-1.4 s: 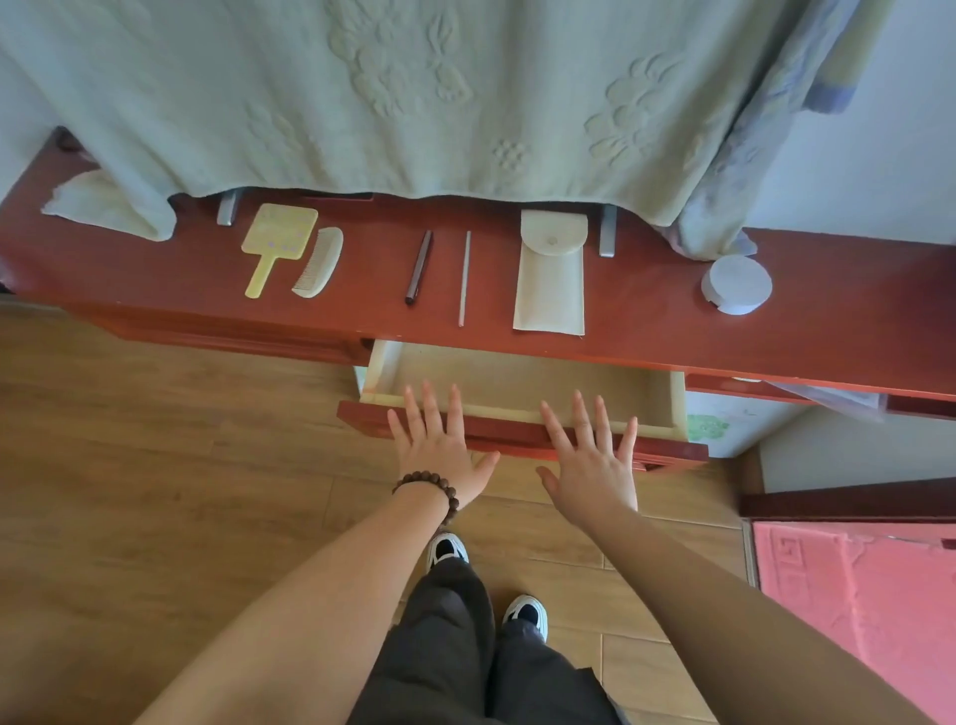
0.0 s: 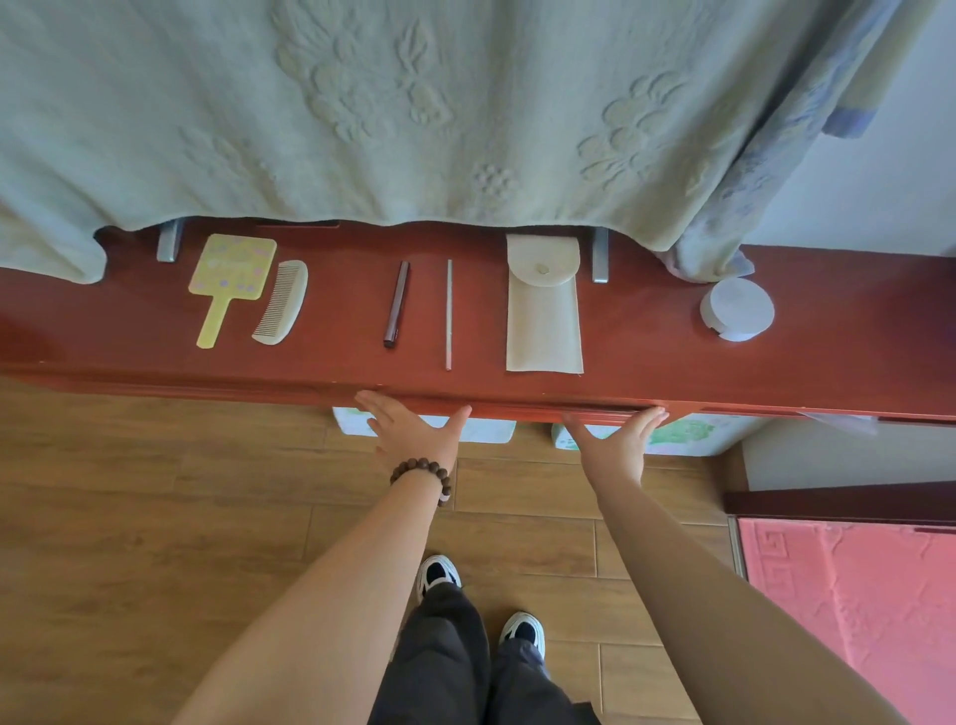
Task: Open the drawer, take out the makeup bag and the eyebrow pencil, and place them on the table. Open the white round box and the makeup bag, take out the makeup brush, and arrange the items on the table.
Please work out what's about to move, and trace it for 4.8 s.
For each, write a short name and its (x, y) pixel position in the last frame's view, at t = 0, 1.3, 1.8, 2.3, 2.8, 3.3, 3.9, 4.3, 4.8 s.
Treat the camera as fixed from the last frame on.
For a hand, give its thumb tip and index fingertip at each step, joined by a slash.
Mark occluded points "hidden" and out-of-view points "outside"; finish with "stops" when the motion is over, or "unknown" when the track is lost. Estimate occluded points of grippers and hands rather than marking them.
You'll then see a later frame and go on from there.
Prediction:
white round box with hinged lid: (738, 308) (738, 308) (730, 294) (815, 230) (776, 213) (770, 226) (716, 237) (679, 276) (638, 317)
left hand: (466, 404)/(363, 392) (707, 323)/(662, 279) (691, 298)/(658, 261) (802, 205)/(787, 227) (790, 267)/(763, 177) (786, 286)/(720, 202) (751, 288)/(675, 221) (702, 315)/(617, 242) (599, 359)/(559, 296)
right hand: (566, 410)/(657, 404) (748, 325)/(791, 292) (713, 310)/(732, 263) (809, 281)/(795, 168) (791, 219)/(759, 169) (839, 163)/(775, 160) (809, 142)/(754, 161) (735, 193)/(708, 206) (666, 255)/(652, 265)

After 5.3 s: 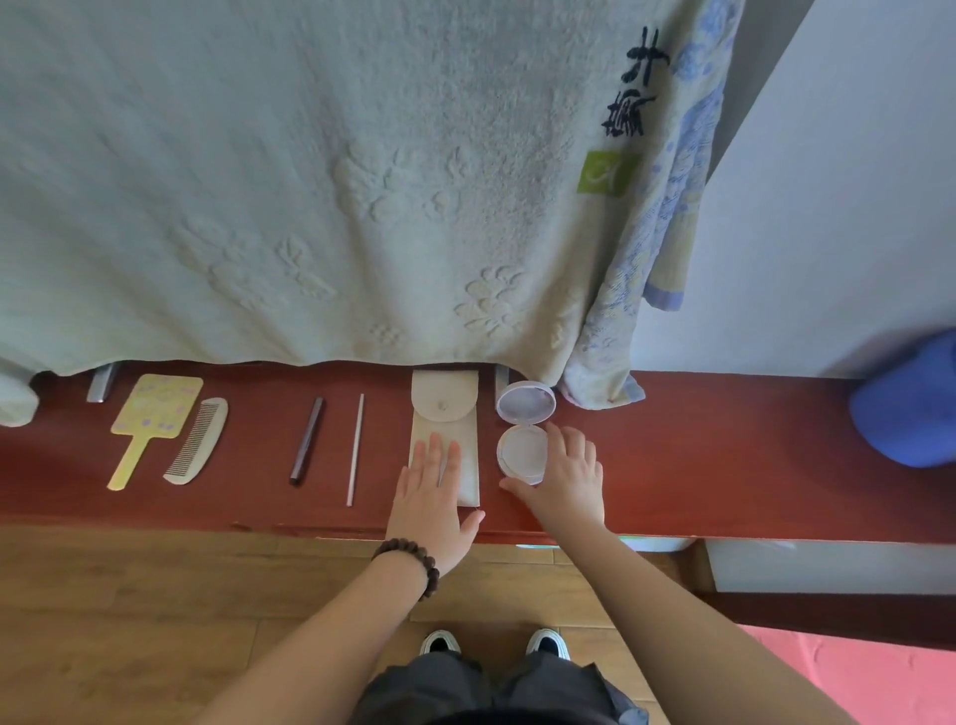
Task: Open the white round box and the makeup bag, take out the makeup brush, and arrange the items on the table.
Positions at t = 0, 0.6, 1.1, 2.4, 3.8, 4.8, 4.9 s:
white round box with hinged lid: (524, 450) (494, 446) stops
cream makeup bag: (445, 435) (445, 435) (446, 448) (438, 462) (411, 476) (260, 552) (267, 546)
makeup brush in clear sleeve: hidden hidden hidden hidden (447, 367) (369, 465) (367, 462)
left hand: (482, 499)/(453, 434) (465, 505)/(446, 442) (427, 435)/(416, 419) (452, 464)/(438, 411) (419, 485)/(401, 438) (270, 559)/(239, 532) (278, 549)/(247, 521)
right hand: (499, 483)/(547, 430) (480, 461)/(502, 433) (471, 448)/(469, 430) (478, 328)/(478, 341) (435, 361)/(457, 359) (369, 415)/(377, 413) (365, 407)/(382, 412)

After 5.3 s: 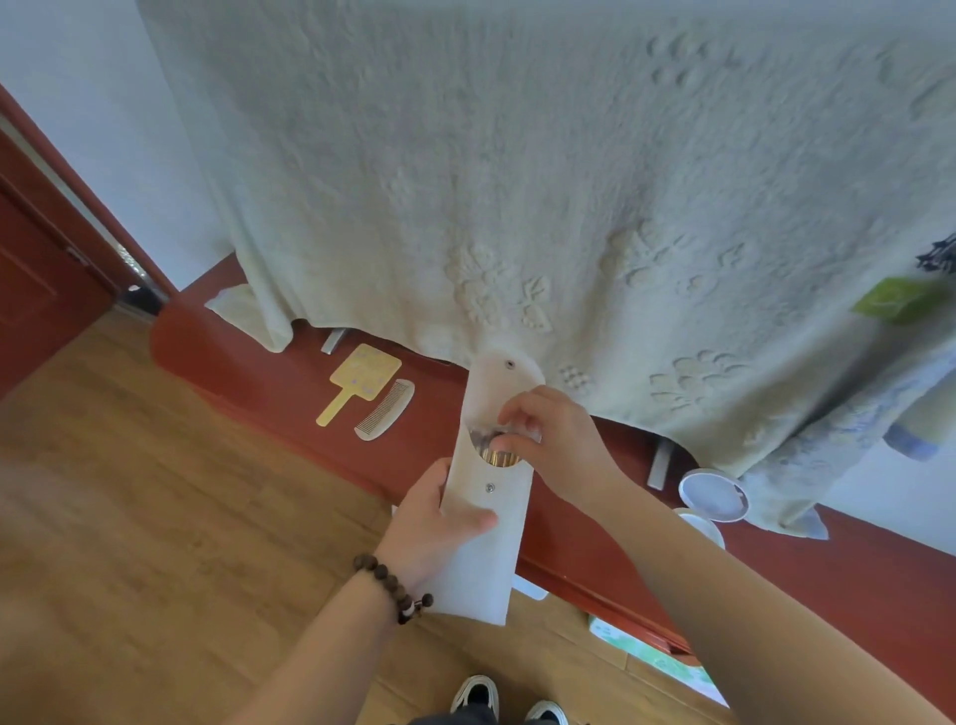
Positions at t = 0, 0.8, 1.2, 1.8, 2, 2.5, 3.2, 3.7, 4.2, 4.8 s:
cream makeup bag: (485, 511) (498, 512) (432, 519) (408, 526) (416, 520) (478, 509) (562, 521) (587, 537) (598, 531) (614, 516)
makeup brush in clear sleeve: hidden (539, 422) (554, 460) (534, 482) (532, 481) hidden hidden hidden (534, 468) (534, 468)
left hand: (496, 519)/(482, 480) (507, 524)/(496, 484) (441, 525)/(428, 493) (421, 532)/(401, 502) (430, 530)/(413, 497) (495, 518)/(479, 480) (573, 481)/(570, 455) (585, 488)/(586, 474) (606, 519)/(598, 481) (603, 503)/(594, 491)
right hand: (494, 444)/(502, 430) (547, 395)/(554, 399) (569, 415)/(575, 419) (540, 446)/(550, 450) (544, 422)/(560, 433) (543, 366)/(535, 365) (599, 431)/(589, 420) (618, 463)/(595, 451) (627, 510)/(598, 488) (676, 561)/(657, 532)

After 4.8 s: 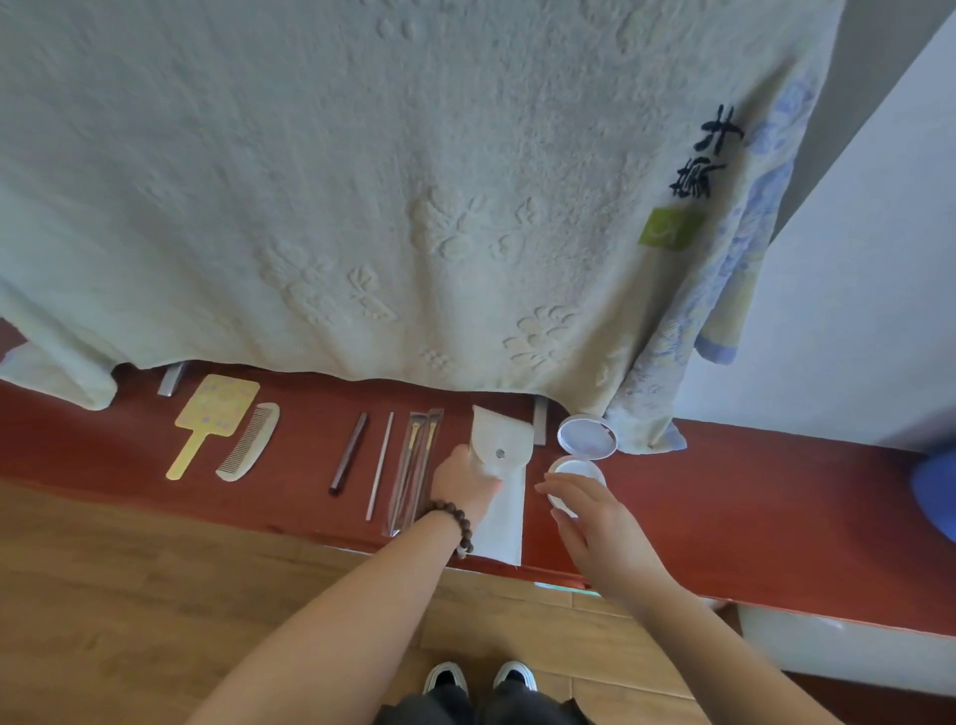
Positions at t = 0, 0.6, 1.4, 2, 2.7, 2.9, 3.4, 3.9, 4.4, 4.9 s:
cream makeup bag: (497, 486) (492, 472) (460, 474) (456, 466) stops
thin silver eyebrow pencil: (379, 466) (379, 466) (379, 466) (378, 452) (328, 381) (337, 393) (316, 463) (357, 453) (366, 463) (356, 468)
small silver pencil cap: hidden hidden hidden hidden hidden hidden (407, 331) (384, 454) (404, 456) (394, 461)
left hand: (491, 475)/(482, 464) (434, 479)/(427, 446) (323, 485)/(333, 453) (315, 465)/(324, 439) (325, 392)/(329, 389) (333, 415)/(338, 407) (328, 454)/(326, 458) (369, 442)/(366, 429) (383, 456)/(370, 449) (357, 445)/(336, 427)
right hand: (558, 511)/(537, 489) (449, 531)/(461, 472) (433, 484)/(467, 443) (382, 464)/(395, 460) (342, 362)/(361, 340) (349, 375)/(348, 373) (408, 327)/(402, 330) (386, 444)/(385, 443) (395, 454)/(405, 454) (390, 454)/(396, 455)

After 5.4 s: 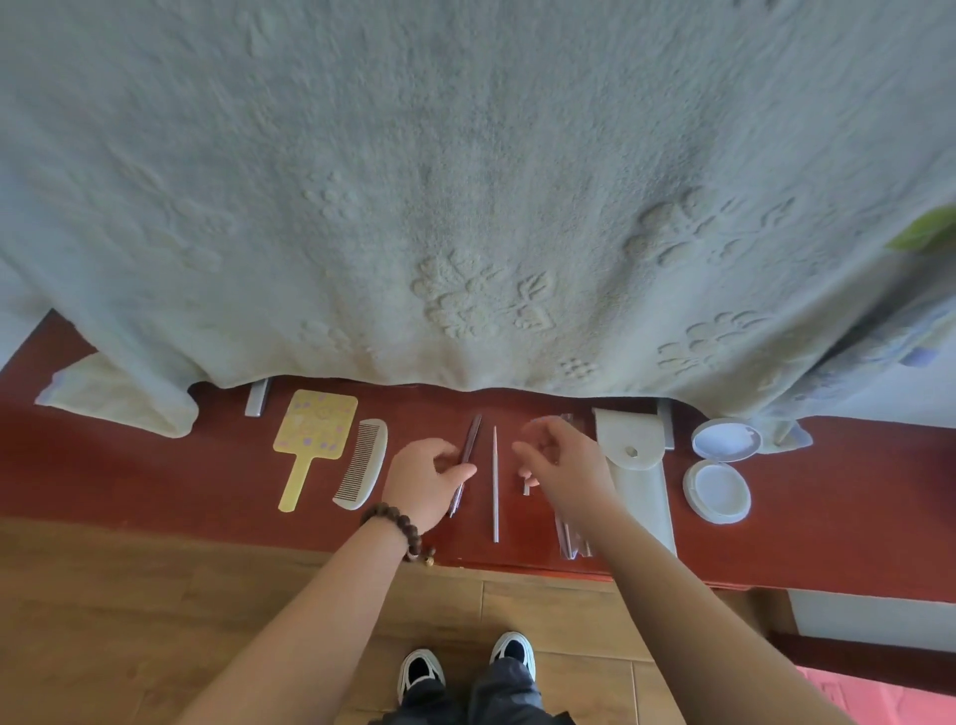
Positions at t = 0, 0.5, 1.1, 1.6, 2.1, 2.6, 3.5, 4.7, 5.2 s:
white round box with hinged lid: (717, 487) (717, 487) (717, 487) (717, 487) (717, 487) (717, 487) (717, 487) (674, 489) (675, 487)
cream makeup bag: (636, 481) (636, 481) (636, 481) (636, 481) (636, 481) (636, 481) (635, 479) (605, 475) (605, 475)
dark makeup pen: (465, 466) (399, 519) (387, 487) (409, 458) (424, 458) (428, 457) (432, 473) stops
short dark pen cap: hidden hidden (469, 372) (457, 442) (457, 471) stops
left hand: (471, 464)/(466, 460) (439, 473)/(455, 473) (426, 461)/(428, 454) (436, 451)/(421, 449) (444, 466)/(423, 452) (450, 454)/(428, 445) (598, 545)/(585, 483) (578, 536)/(561, 471) (564, 544)/(558, 484)
right hand: (517, 442)/(519, 434) (459, 424)/(451, 406) (473, 363)/(465, 349) (455, 432)/(459, 426) (451, 460)/(462, 454) (474, 443)/(483, 436) (606, 517)/(628, 469) (645, 505)/(700, 471) (583, 514)/(587, 466)

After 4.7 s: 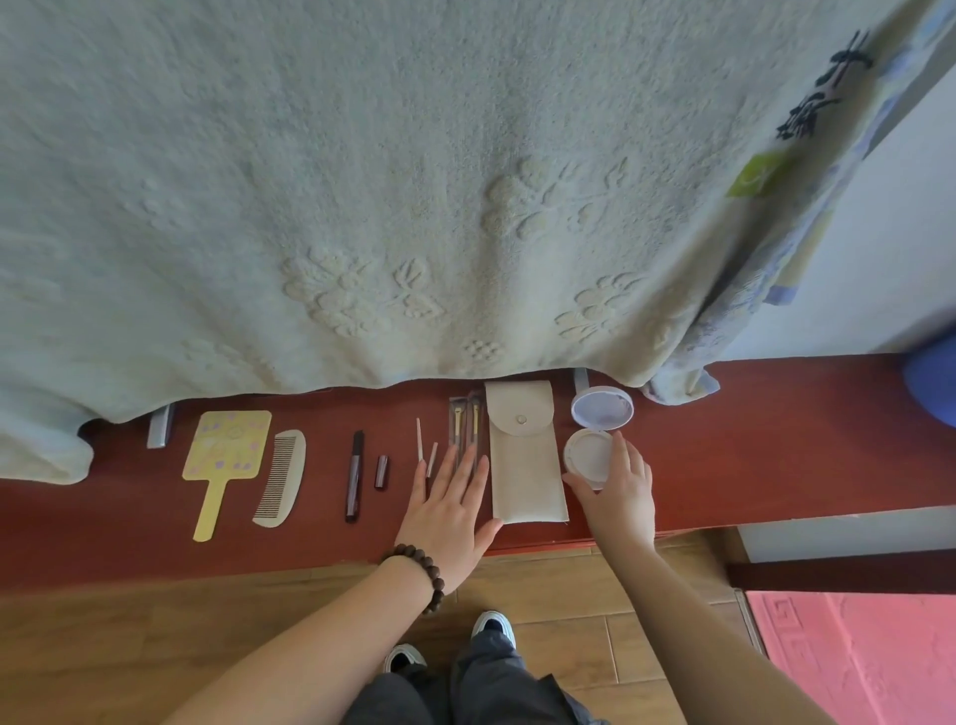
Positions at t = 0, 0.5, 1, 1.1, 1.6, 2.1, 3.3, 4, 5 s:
dark makeup pen: (354, 477) (354, 477) (354, 477) (354, 477) (354, 477) (354, 477) (354, 471) (385, 462) (363, 472)
short dark pen cap: (381, 472) (381, 472) (381, 472) (381, 472) (381, 472) (381, 472) (384, 471) (410, 463) (382, 464)
left hand: (501, 514)/(483, 453) (491, 525)/(481, 466) (499, 523)/(494, 464) (492, 521)/(487, 461) (435, 524)/(426, 470) (419, 517)/(423, 469) (337, 556)/(361, 488) (381, 509)/(400, 467) (230, 536)/(211, 481)
right hand: (569, 472)/(617, 432) (504, 492)/(506, 444) (507, 502)/(505, 454) (508, 501)/(508, 457) (441, 485)/(442, 447) (451, 481)/(439, 451) (385, 496)/(372, 463) (413, 477)/(408, 441) (203, 535)/(261, 471)

